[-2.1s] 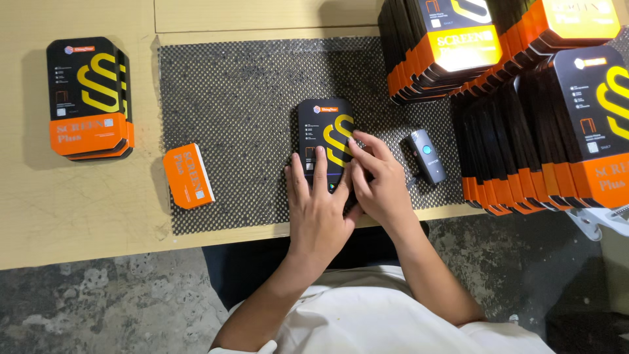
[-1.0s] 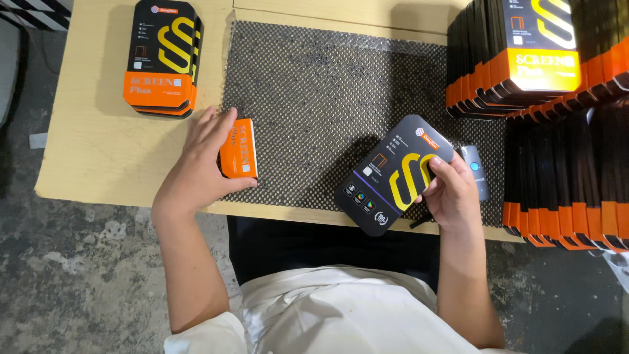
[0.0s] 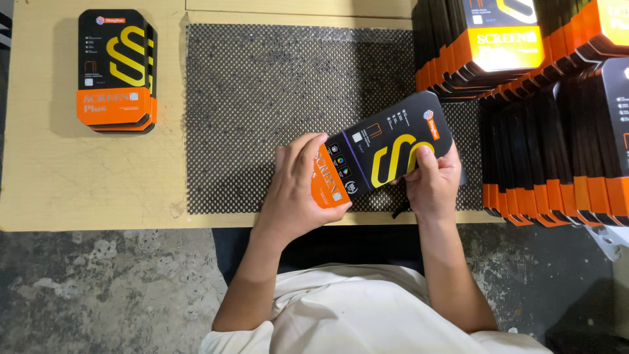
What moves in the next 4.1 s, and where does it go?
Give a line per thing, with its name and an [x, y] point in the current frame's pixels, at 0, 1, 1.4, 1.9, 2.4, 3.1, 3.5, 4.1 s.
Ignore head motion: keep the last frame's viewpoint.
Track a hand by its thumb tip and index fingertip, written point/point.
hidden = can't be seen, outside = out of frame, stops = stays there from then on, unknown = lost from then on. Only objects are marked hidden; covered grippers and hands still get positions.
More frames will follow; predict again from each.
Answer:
black tin case with yellow logo: [385, 146] [380, 142] [413, 156] [459, 95] [503, 2] outside outside outside
orange cardboard sleeve: [326, 179] [343, 177] [387, 204] [467, 161] hidden hidden [515, 37] [515, 37]
left hand: [345, 205]/[327, 132] [377, 189]/[330, 132] [380, 213]/[368, 177] [397, 237]/[380, 186] [333, 182]/[337, 172] [333, 183]/[337, 175] [277, 161]/[277, 152] [156, 111]/[102, 88]
right hand: [423, 147]/[427, 140] [384, 181]/[401, 161] [415, 186]/[443, 133] [420, 160]/[493, 70] [469, 15]/outside [459, 32]/[506, 9] [438, 96]/[466, 54] [365, 187]/[362, 183]

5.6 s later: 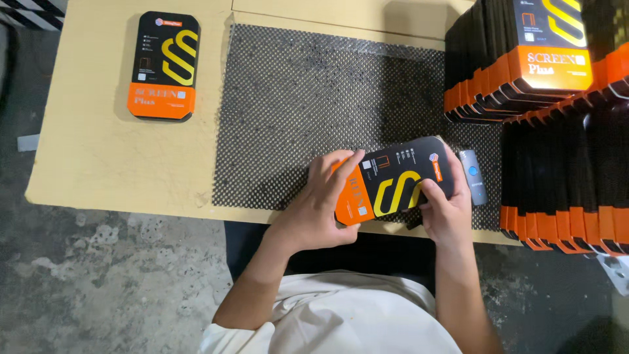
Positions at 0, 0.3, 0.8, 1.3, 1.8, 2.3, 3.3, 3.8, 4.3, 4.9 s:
black tin case with yellow logo: [391, 181] [395, 178] [396, 178] [400, 178] [405, 179] [397, 182] [380, 151] [378, 152] [378, 144] [374, 154]
orange cardboard sleeve: [350, 195] [352, 192] [342, 193] [345, 191] [305, 178] [229, 145] [221, 144] stops
left hand: [355, 228]/[363, 151] [361, 223]/[364, 147] [347, 224]/[357, 149] [349, 223]/[359, 149] [314, 213]/[311, 136] [233, 182]/[233, 114] [388, 196]/[360, 146] [393, 199]/[360, 148] [389, 190]/[357, 143] [305, 176]/[313, 146]
right hand: [428, 178]/[444, 144] [428, 177]/[456, 140] [430, 177]/[458, 141] [434, 177]/[461, 142] [449, 175]/[468, 145] [438, 178]/[458, 144] [398, 182]/[415, 147] [395, 194]/[413, 154] stops

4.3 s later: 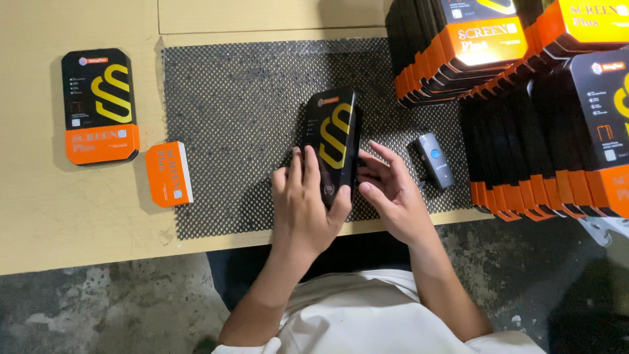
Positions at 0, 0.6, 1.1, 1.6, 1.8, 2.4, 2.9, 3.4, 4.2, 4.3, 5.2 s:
black tin case with yellow logo: [329, 146] [324, 159] [326, 160] [326, 161] [324, 159] [324, 163] [267, 174] stops
phone LCD screen with orange back: hidden [328, 159] [328, 159] [328, 159] [328, 157] [328, 157] [362, 145] [353, 174] [356, 196] [355, 194] [326, 138]
clear printed protective film: hidden [328, 157] [328, 157] [328, 157] [328, 155] [328, 156] [363, 144] [353, 172] [356, 198] [356, 197] [373, 264]
left hand: [349, 191]/[312, 147] [261, 192]/[266, 159] [272, 202]/[243, 177] [335, 211]/[325, 188] [337, 210]/[326, 192] [339, 209]/[327, 194] [328, 234]/[328, 216] [347, 233]/[353, 223] [360, 250]/[363, 250] [360, 251]/[364, 252] [335, 216]/[325, 230]
right hand: [362, 186]/[372, 143] [361, 189]/[369, 144] [364, 185]/[363, 147] [347, 130]/[345, 112] [345, 123]/[341, 110] [339, 114]/[343, 103] [398, 94]/[396, 87] [377, 123]/[367, 96] [378, 143]/[369, 141] [364, 152]/[367, 157] [407, 318]/[413, 315]

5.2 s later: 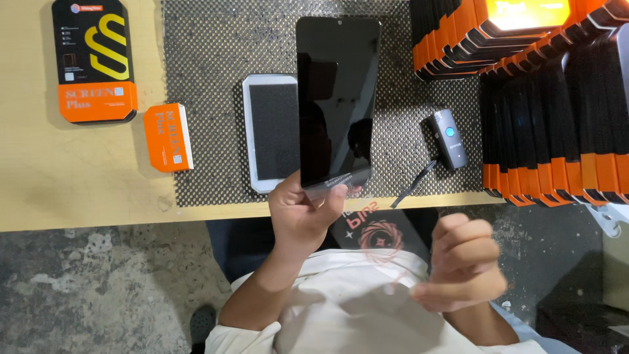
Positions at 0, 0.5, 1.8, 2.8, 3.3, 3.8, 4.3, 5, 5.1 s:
phone LCD screen with orange back: [336, 103] [333, 95] [329, 91] [331, 105] [332, 111] [316, 95] [331, 103] [363, 130] [364, 129]
clear printed protective film: [378, 236] [403, 227] [299, 226] [297, 262] [315, 269] [297, 242] [329, 229] [372, 133] [373, 130]
left hand: [341, 186]/[330, 200] [345, 180]/[327, 176] [331, 168]/[330, 176] [317, 185]/[307, 178] [321, 190]/[335, 177] [312, 170]/[321, 159] [317, 174]/[319, 177] [345, 192]/[345, 180] [347, 194]/[344, 182]
right hand: [411, 292]/[417, 289] [443, 257]/[468, 252] [267, 283]/[264, 293] [281, 335]/[273, 332] [354, 348]/[330, 333] [298, 326]/[279, 324] [330, 288]/[316, 287] [415, 74]/[421, 65] [413, 66]/[419, 59]

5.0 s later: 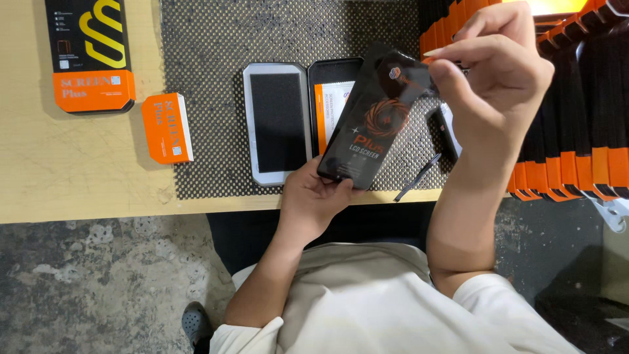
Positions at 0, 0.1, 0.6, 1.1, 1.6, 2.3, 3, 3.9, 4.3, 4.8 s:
phone LCD screen with orange back: [371, 120] [372, 119] [365, 117] [370, 118] [358, 129] [377, 133] [343, 122] [334, 115] stops
clear printed protective film: [383, 122] [384, 119] [367, 114] [372, 116] [360, 128] [377, 130] hidden hidden hidden hidden
left hand: [352, 183]/[352, 171] [354, 186]/[351, 174] [346, 180]/[348, 171] [353, 188]/[351, 177] [340, 194]/[338, 186] [357, 196]/[359, 187] [356, 180]/[350, 132] [339, 192]/[350, 118] [340, 193]/[353, 124] [320, 168]/[349, 116]
right hand: [431, 59]/[437, 50] [429, 51]/[434, 44] [364, 208]/[347, 171] [379, 189]/[352, 162] [442, 105]/[429, 58] [381, 188]/[375, 151] [350, 192]/[355, 150] [374, 213]/[357, 215] [376, 211]/[359, 213] [372, 210]/[353, 205]

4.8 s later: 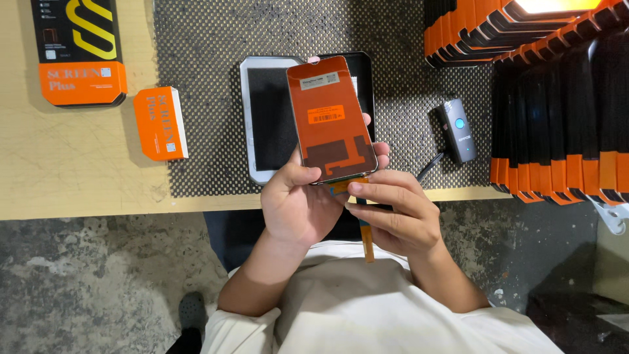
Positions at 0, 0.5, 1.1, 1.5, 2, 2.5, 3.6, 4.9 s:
phone LCD screen with orange back: [332, 119] [325, 116] [307, 102] [333, 123] [333, 123] [322, 125] [328, 132] [324, 129]
small handheld barcode scanner: [458, 130] [458, 130] [458, 130] [458, 130] [458, 130] [458, 130] [475, 201] [455, 126]
left hand: [318, 171]/[349, 116] [317, 166]/[348, 113] [301, 150]/[320, 101] [356, 216]/[347, 136] [356, 193]/[348, 139] [350, 196]/[352, 157] [350, 198]/[351, 152] [345, 190]/[347, 146]
right hand: [371, 215]/[351, 208] [369, 219]/[354, 208] [369, 245]/[365, 239] [372, 212]/[376, 199] [367, 205]/[369, 191] [475, 155]/[481, 136] [510, 233]/[497, 184] [444, 129]/[457, 116]

